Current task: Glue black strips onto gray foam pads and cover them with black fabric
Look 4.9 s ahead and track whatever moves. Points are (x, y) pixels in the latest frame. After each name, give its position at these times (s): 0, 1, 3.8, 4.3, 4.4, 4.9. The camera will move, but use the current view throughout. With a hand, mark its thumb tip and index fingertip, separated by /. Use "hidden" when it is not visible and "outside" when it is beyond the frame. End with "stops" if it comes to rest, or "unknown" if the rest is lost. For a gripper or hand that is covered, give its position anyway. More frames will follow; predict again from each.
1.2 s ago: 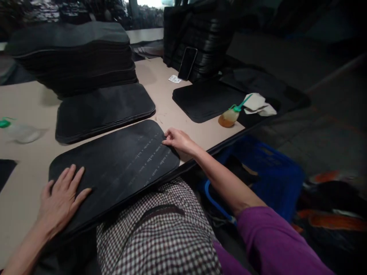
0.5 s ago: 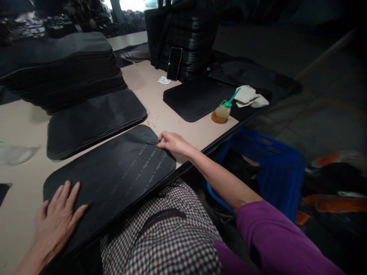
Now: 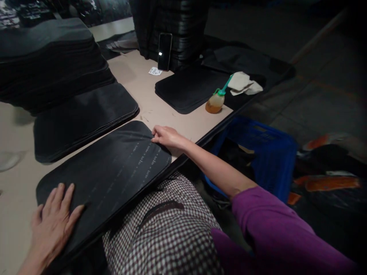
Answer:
black fabric sheet with white lettering: (106, 180) (107, 180) (116, 171) (116, 171) (116, 171) hidden
plain black fabric panel: hidden hidden outside outside outside (94, 185)
left hand: (77, 205)/(73, 186) (77, 205)/(73, 186) outside unknown

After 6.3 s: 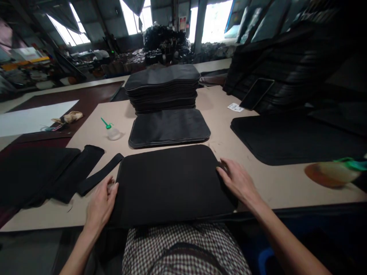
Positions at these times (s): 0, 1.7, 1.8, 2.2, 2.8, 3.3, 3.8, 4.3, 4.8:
amber glue bottle with green nozzle: (333, 173) (333, 173) (333, 173) (333, 173) (353, 168) (156, 172) (125, 194) (132, 169) (141, 152)
left hand: (117, 185)/(113, 177) (169, 225)/(175, 197) (170, 224)/(175, 198) (170, 229)/(176, 200) (153, 211)/(156, 190) (167, 202)/(165, 179) unknown
right hand: (220, 167)/(219, 160) (216, 212)/(202, 191) (216, 212)/(202, 191) (350, 184)/outside (332, 173)/(346, 157) (156, 176)/(161, 158) (128, 203)/(127, 180) (133, 175)/(134, 158) (138, 157)/(146, 143)

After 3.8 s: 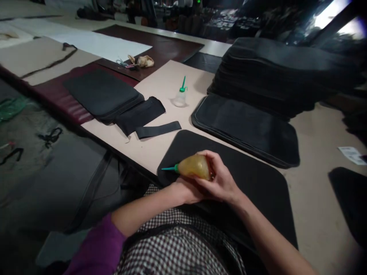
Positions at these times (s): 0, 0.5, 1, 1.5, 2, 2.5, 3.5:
amber glue bottle with green nozzle: (194, 167) (202, 145) (222, 135) (310, 172) outside outside (276, 234)
right hand: (193, 176)/(199, 155) (199, 152)/(210, 137) (215, 138)/(230, 129) (295, 169)/(319, 166) (363, 209)/outside outside (271, 236)/(276, 218)

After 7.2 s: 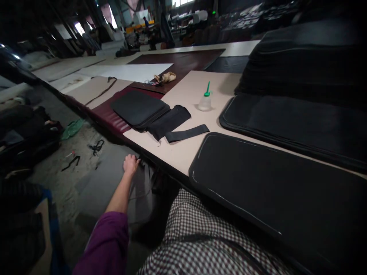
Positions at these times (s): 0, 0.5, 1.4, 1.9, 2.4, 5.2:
gray foam pad: (112, 183) (126, 180) (117, 187) (106, 165) (72, 164) hidden
left hand: (139, 160)/(136, 157) (124, 153)/(122, 152) (116, 160)/(116, 160) (105, 158)/(104, 158) (55, 143)/(48, 141) unknown

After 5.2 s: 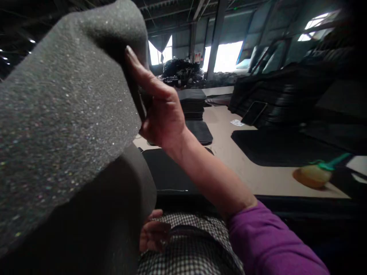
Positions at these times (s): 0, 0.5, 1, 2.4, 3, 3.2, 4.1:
gray foam pad: (72, 122) (165, 147) (177, 170) (177, 170) (179, 171) stops
right hand: (137, 73)/(120, 50) (220, 146)/(218, 139) (216, 171)/(213, 166) (216, 174)/(215, 170) (217, 176)/(216, 172) (217, 176)/(217, 169) (206, 182)/(203, 177)

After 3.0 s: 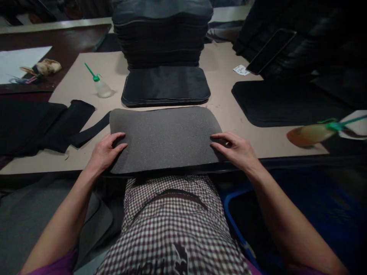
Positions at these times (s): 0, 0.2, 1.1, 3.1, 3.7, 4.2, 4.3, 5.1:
gray foam pad: (165, 139) (165, 139) (168, 138) (169, 146) (160, 146) (161, 143) stops
left hand: (126, 145)/(124, 135) (125, 144)/(124, 133) (121, 145)/(118, 134) (120, 118)/(117, 113) (119, 117)/(117, 119) (135, 126)/(136, 110) (142, 133)/(147, 117) (148, 136)/(153, 121)
right hand: (213, 144)/(211, 138) (212, 144)/(213, 135) (198, 152)/(194, 145) (203, 151)/(193, 143) (203, 146)/(193, 141) (205, 145)/(197, 141) (206, 145)/(198, 141) (203, 120)/(203, 115)

